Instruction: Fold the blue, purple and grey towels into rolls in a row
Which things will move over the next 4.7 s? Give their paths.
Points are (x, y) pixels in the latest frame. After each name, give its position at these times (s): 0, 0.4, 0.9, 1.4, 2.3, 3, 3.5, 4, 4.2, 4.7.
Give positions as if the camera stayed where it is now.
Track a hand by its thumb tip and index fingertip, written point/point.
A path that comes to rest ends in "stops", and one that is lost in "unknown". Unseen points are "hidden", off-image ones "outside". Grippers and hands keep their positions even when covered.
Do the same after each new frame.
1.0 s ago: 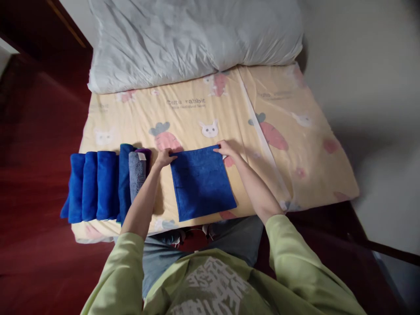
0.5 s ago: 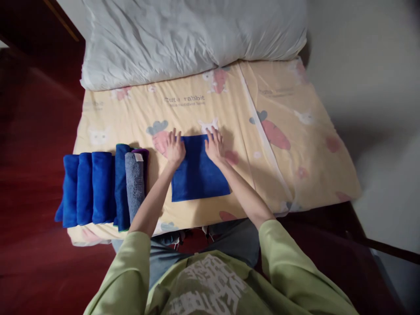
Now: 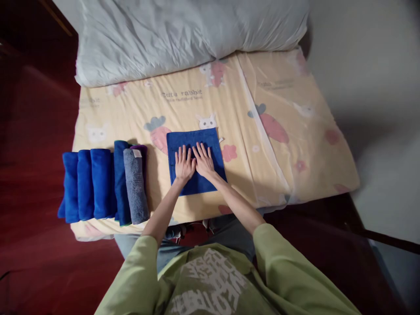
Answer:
blue square towel: (196, 162) (197, 160) (195, 161) (195, 161) (198, 168) stops
left hand: (194, 160)/(191, 149) (191, 178)/(188, 166) (181, 201)/(186, 191) (172, 206)/(181, 196) (170, 206)/(172, 201) (171, 203)/(171, 200) (171, 203)/(171, 200) (172, 202)/(171, 200) (172, 202)/(171, 201) (174, 211)/(177, 201)
right hand: (194, 160)/(192, 148) (201, 174)/(201, 161) (219, 191)/(210, 184) (224, 196)/(216, 190) (229, 200)/(227, 197) (229, 198)/(227, 196) (228, 197)/(227, 195) (226, 195)/(227, 195) (228, 196)/(227, 194) (228, 205)/(221, 197)

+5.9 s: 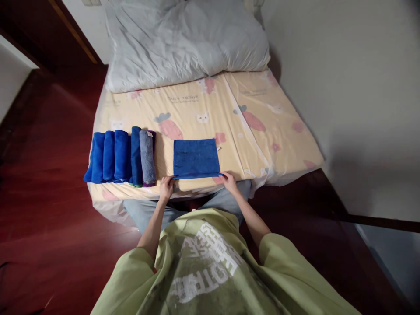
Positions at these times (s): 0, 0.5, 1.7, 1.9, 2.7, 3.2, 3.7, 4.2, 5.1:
left hand: (172, 179)/(175, 177) (173, 173)/(174, 172) (176, 178)/(177, 169) (175, 179)/(179, 173) (174, 175)/(174, 174) (174, 171)/(174, 172) (175, 170)/(174, 170) (177, 178)/(180, 168) (174, 175)/(174, 173)
right hand: (221, 176)/(218, 174) (219, 169)/(219, 171) (218, 174)/(214, 168) (220, 175)/(215, 171) (218, 172)/(218, 171) (217, 166)/(218, 169) (218, 167)/(219, 168) (219, 173)/(214, 167) (219, 171)/(218, 171)

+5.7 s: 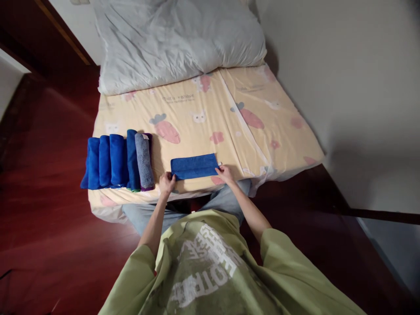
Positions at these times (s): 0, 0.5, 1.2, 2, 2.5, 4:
blue square towel: (194, 167) (194, 165) (195, 169) (195, 167) (197, 169) (126, 169)
left hand: (173, 174)/(171, 173) (175, 180)/(179, 171) (173, 176)/(174, 171) (173, 168)/(172, 166) (177, 178)/(179, 169) (124, 200)/(123, 194)
right hand: (216, 168)/(217, 169) (218, 173)/(213, 167) (217, 171)/(215, 167) (215, 162)/(216, 162) (217, 172)/(211, 165) (127, 137)/(127, 138)

